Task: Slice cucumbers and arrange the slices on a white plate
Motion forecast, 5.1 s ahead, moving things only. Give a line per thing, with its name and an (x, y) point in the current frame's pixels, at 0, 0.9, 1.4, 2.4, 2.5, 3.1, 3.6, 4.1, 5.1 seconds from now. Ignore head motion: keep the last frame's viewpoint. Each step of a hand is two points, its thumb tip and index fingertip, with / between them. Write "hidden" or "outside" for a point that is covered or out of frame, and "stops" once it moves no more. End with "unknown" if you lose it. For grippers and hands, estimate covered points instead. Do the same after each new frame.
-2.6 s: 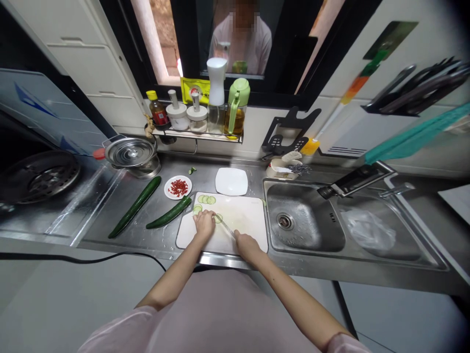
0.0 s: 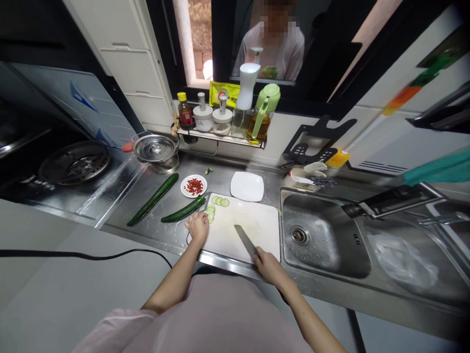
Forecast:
kitchen knife: (248, 245) (257, 246) (256, 245) (247, 241) (246, 241) (245, 239) (244, 238) (243, 237) (251, 246)
cucumber slice: (224, 203) (225, 203) (231, 211) (232, 223) stops
left hand: (205, 218)/(207, 216) (222, 205)/(224, 199) (225, 209)/(227, 206) (226, 218)/(230, 218) stops
right hand: (256, 256)/(255, 256) (263, 258)/(261, 257) (262, 257)/(261, 258) (254, 254)/(253, 253) (254, 254)/(253, 253) (254, 252)/(251, 249) (255, 250)/(250, 246) (255, 249)/(249, 244) (260, 260)/(258, 259)

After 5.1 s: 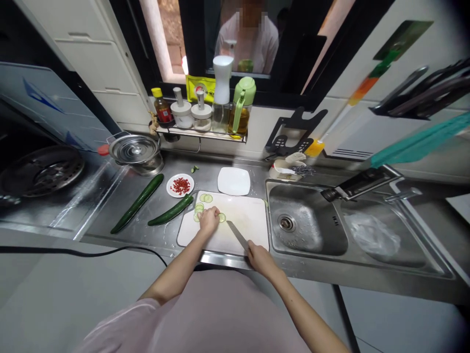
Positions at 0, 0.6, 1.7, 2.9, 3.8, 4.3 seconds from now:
kitchen knife: (241, 238) (240, 237) (240, 237) (235, 231) stops
shorter curved cucumber: (172, 214) (172, 214) (171, 213) (202, 235) stops
cucumber slice: (221, 218) (198, 219) stops
left hand: (215, 216)/(218, 215) (193, 219)/(195, 217) (185, 206)/(182, 197) (220, 231)/(224, 224) stops
right hand: (249, 250)/(248, 249) (247, 247)/(246, 247) (247, 247)/(246, 247) (243, 240)/(243, 241) stops

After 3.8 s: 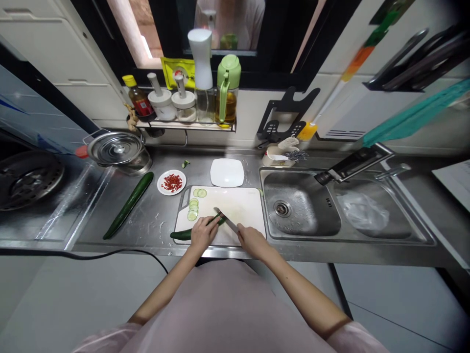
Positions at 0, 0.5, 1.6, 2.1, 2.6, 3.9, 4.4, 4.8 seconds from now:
shorter curved cucumber: (198, 230) (198, 231) (198, 231) (198, 231) (197, 231) (185, 222) (163, 212) (165, 212)
left hand: (216, 225)/(220, 217) (217, 226)/(221, 218) (217, 226)/(221, 217) (216, 225)/(221, 217) (217, 225)/(220, 217) (198, 220)/(200, 206) (175, 206)/(173, 194) (178, 206)/(174, 193)

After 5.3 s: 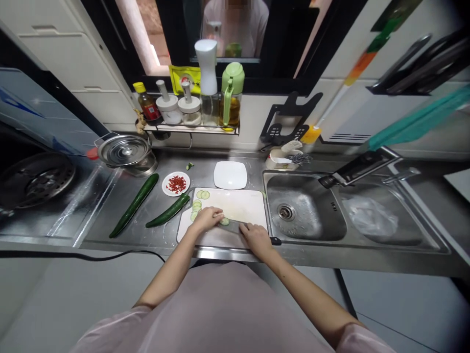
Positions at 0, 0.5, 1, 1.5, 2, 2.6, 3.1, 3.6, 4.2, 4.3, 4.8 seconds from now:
kitchen knife: (237, 227) (240, 227) (247, 227) (240, 230) (237, 232) (237, 231) (236, 230) (238, 232) (246, 233) (245, 231) (241, 229)
cucumber slice: (224, 222) (224, 215) (218, 221) (219, 220) (218, 221) (218, 221) (218, 221) (218, 221) (219, 222) (216, 221) (196, 219)
left hand: (222, 216)/(223, 212) (220, 214)/(220, 213) (218, 217)/(221, 219) (218, 219)/(216, 214) (218, 224)/(217, 217) (219, 225)/(217, 217) (218, 224)/(217, 217) (219, 224)/(217, 217) (213, 220)/(216, 219) (210, 221)/(213, 219) (190, 220)/(193, 217)
right hand: (245, 232)/(242, 228) (252, 233)/(251, 232) (256, 235)/(255, 236) (250, 236)/(251, 239) (247, 239)/(247, 240) (247, 238)/(247, 238) (249, 238)/(245, 237) (252, 241)/(249, 240) (256, 243)/(257, 244) (255, 242)/(256, 243) (250, 238)/(252, 239)

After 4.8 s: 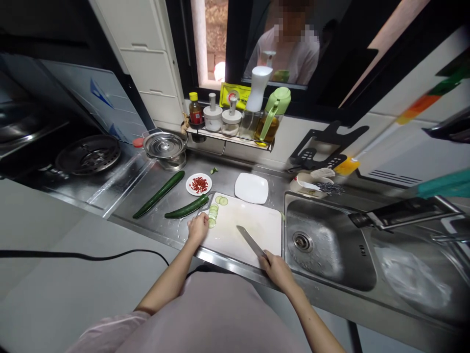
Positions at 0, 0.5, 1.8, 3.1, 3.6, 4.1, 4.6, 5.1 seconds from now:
cucumber slice: (223, 201) (223, 201) (231, 209) (232, 224) stops
left hand: (205, 222)/(208, 219) (205, 221)/(207, 221) (228, 204)/(230, 204) (231, 228)/(233, 220) stops
right hand: (262, 257)/(263, 259) (262, 258)/(263, 260) (269, 255)/(268, 257) (258, 254)/(255, 253) (259, 252)/(256, 251) (259, 250)/(253, 247) (259, 250)/(253, 247) (266, 260)/(261, 258)

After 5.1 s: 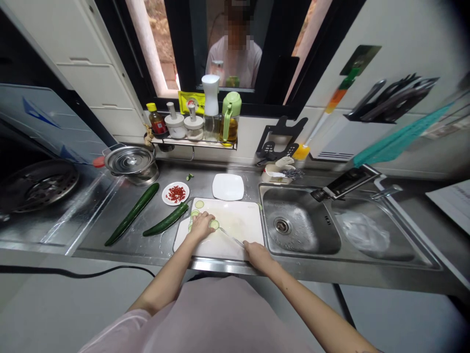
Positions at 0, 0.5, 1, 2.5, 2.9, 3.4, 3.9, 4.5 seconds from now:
cucumber slice: (214, 225) (215, 226) (198, 234) (193, 234) (193, 234) hidden hidden hidden
cucumber slice: (199, 204) (199, 204) (199, 204) (198, 202) (199, 204) (217, 224) stops
left hand: (213, 229)/(214, 220) (210, 224)/(213, 221) (194, 233)/(194, 230) (199, 204)/(200, 199) (200, 202)/(202, 199) (214, 220)/(215, 216) stops
right hand: (250, 250)/(246, 249) (252, 255)/(251, 256) (250, 250)/(249, 252) (249, 249)/(248, 251) (248, 249)/(248, 251) (247, 248)/(248, 250) (239, 247)/(238, 247) (241, 249)/(237, 247)

